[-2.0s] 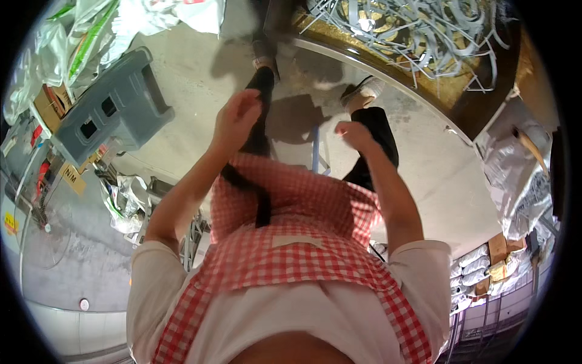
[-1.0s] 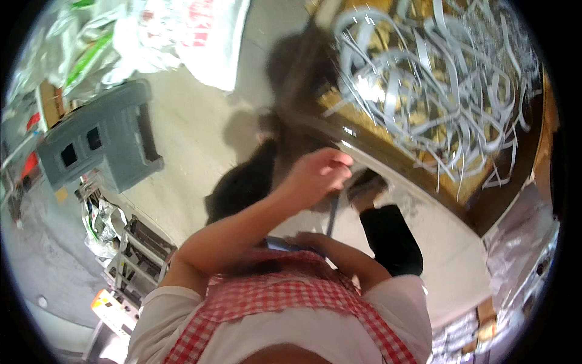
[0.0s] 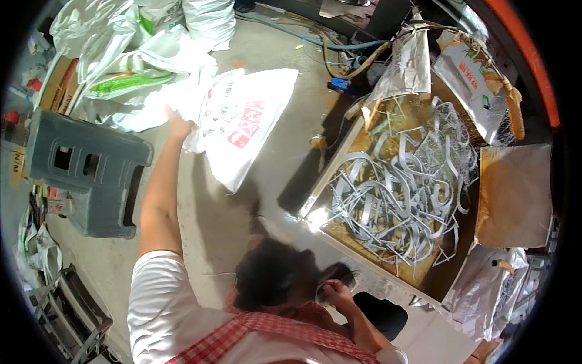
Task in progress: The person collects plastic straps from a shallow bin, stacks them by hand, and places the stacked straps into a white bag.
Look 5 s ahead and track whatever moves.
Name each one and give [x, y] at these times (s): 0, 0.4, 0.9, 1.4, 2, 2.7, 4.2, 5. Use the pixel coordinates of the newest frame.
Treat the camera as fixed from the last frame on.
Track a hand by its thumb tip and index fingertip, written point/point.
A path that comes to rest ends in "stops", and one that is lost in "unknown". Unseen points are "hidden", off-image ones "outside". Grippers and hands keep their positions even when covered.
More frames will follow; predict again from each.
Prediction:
white woven bag with red print: [244, 123] [252, 128] [235, 160] [271, 160] [256, 148] [254, 134] [267, 156] [267, 156]
long bamboo stick: [503, 266] [503, 266] [503, 266] [503, 266] [503, 266] [478, 348] stops
left hand: [192, 117]/[168, 106] [191, 109]/[194, 108] [183, 108]/[202, 92] [210, 100]/[235, 90] [282, 205]/[280, 177] [263, 170]/[276, 161] [327, 191]/[323, 191] [356, 171]/[351, 158]
right hand: [325, 286]/[325, 283] [329, 278]/[332, 272] [342, 298]/[346, 288] [309, 205]/[323, 191] [483, 252]/[476, 240] outside [367, 233]/[364, 231] [378, 224]/[378, 226]

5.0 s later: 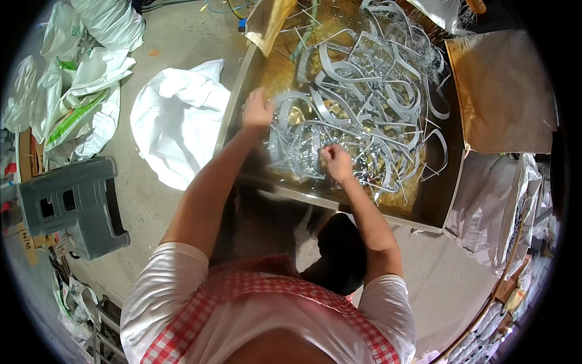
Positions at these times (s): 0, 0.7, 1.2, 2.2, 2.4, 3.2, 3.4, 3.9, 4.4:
stack of curved grey plastic straps: [286, 127] [314, 137] [339, 135] [297, 111] [291, 112] [311, 144] [295, 137] [295, 127] [268, 123]
left hand: [271, 102]/[262, 91] [315, 128]/[314, 131] [331, 147]/[327, 116] [313, 125]/[309, 127] [302, 110]/[299, 124] [316, 112]/[328, 121] [286, 100]/[298, 101] [314, 147]/[321, 126] [267, 137]/[293, 110]
right hand: [324, 150]/[328, 152] [334, 123]/[324, 125] [355, 136]/[347, 122] [421, 156]/[416, 140] [426, 155]/[423, 136] [369, 147]/[372, 129] [342, 144]/[346, 120] [395, 125]/[379, 123] [379, 135]/[368, 136]

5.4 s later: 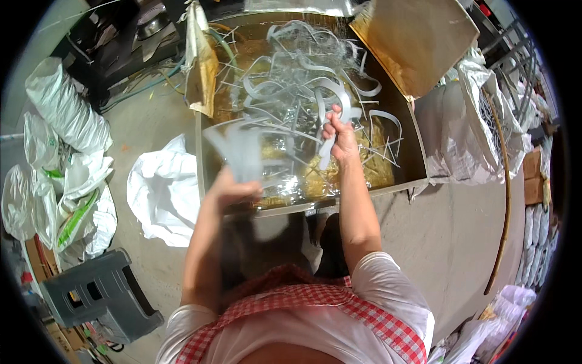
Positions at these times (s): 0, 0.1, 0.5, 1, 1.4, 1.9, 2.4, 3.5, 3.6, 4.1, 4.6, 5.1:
stack of curved grey plastic straps: [242, 150] [256, 155] [250, 172] [257, 141] [246, 158] [236, 171] [271, 174] [295, 130] [287, 125] [261, 122] [228, 114] [230, 109]
left hand: [259, 186]/[260, 172] [278, 179]/[275, 173] [281, 198]/[275, 193] [276, 175]/[277, 151] [259, 171]/[263, 163] [215, 158]/[240, 143] [282, 191]/[301, 180] [279, 174]/[241, 131] [265, 161]/[236, 131] [245, 149]/[234, 139] [230, 146]/[226, 144] [234, 142]/[228, 140]
right hand: [335, 113]/[333, 109] [316, 116]/[313, 115] [342, 112]/[350, 115] [306, 156]/[310, 153] [328, 115]/[334, 116] [259, 206]/[267, 192] [277, 151]/[270, 131] [325, 116]/[322, 107] [312, 119]/[314, 109] [291, 131]/[297, 105] [293, 151]/[280, 126] [286, 141]/[276, 136]

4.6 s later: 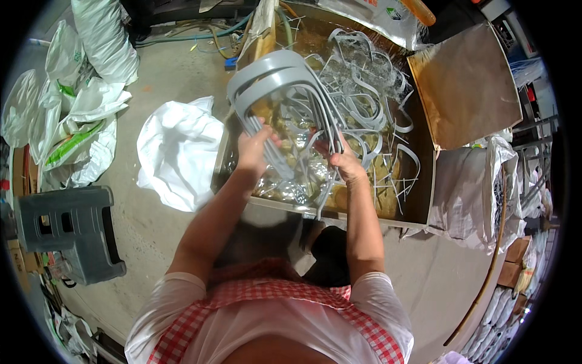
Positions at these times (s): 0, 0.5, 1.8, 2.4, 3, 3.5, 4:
white woven bag with red print: [179, 154] [179, 154] [179, 154] [169, 153] [147, 157] [141, 213] [155, 200]
stack of curved grey plastic straps: [280, 96] [284, 91] [301, 114] [192, 158] [149, 165] [182, 203] [182, 187]
left hand: [270, 127]/[266, 123] [275, 125]/[269, 121] [266, 138]/[258, 116] [191, 187]/[197, 186] [155, 178]/[156, 179] [182, 206]/[181, 203] [186, 205]/[173, 203]
right hand: [334, 157]/[323, 127] [329, 145]/[317, 135] [308, 133]/[312, 122] [216, 123]/[216, 106] [196, 143]/[189, 134] [179, 179]/[170, 173] [191, 153]/[190, 144]

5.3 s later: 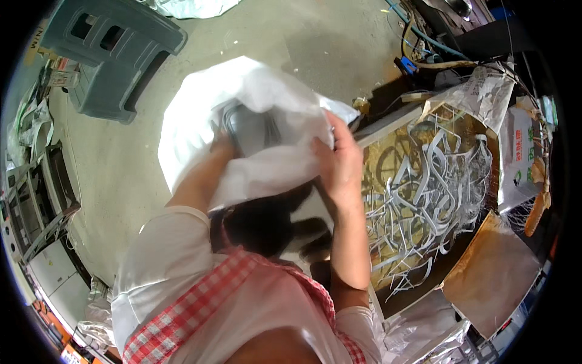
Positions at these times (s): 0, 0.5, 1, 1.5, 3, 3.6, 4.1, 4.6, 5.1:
white woven bag with red print: [250, 132] [270, 124] [301, 144] stops
stack of curved grey plastic straps: [250, 127] [262, 108] [286, 131] stops
stack of curved grey plastic straps: hidden hidden hidden [380, 218] [425, 220] [419, 207] [401, 178] [400, 224] [417, 221]
left hand: [242, 137]/[226, 126] [257, 109]/[255, 114] [398, 203]/[391, 203] [375, 226]/[377, 217] [407, 231]/[410, 221] [412, 229]/[413, 217] [406, 170]/[403, 173] [388, 227]/[395, 222] [412, 222]/[409, 216]
right hand: [321, 141]/[324, 114] [325, 126]/[344, 108] [379, 248]/[385, 247] [370, 233]/[370, 233] [416, 236]/[426, 234] [387, 231]/[410, 219] [419, 267]/[419, 267] [402, 237]/[407, 229] [417, 238]/[424, 234]

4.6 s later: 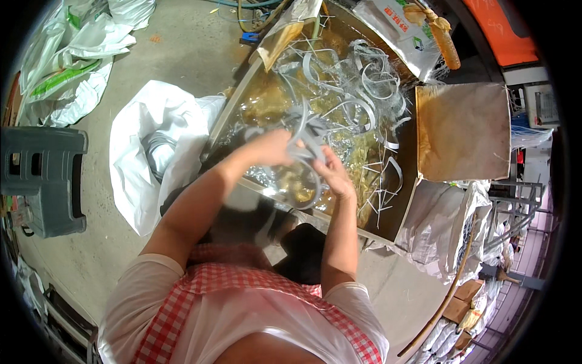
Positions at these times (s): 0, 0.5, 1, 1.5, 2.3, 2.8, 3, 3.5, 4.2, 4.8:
stack of curved grey plastic straps: [300, 150] [312, 136] [279, 111] [292, 114] [281, 135] [277, 133] [282, 135] [301, 125] [305, 156] [307, 177]
left hand: [289, 160]/[295, 152] [303, 139]/[302, 138] [277, 131]/[286, 119] [246, 119]/[280, 109] [289, 168]/[290, 151] [286, 172]/[290, 158] [286, 181]/[291, 165] [304, 159]/[305, 149] [304, 183]/[318, 168] [308, 189]/[322, 188]
right hand: [312, 158]/[314, 150] [324, 149]/[334, 142] [343, 151]/[337, 153] [328, 150]/[315, 153] [368, 166]/[374, 165] [357, 158]/[362, 153] [375, 184]/[379, 183] [349, 163]/[354, 154] [321, 143]/[322, 131] [314, 150]/[316, 125]

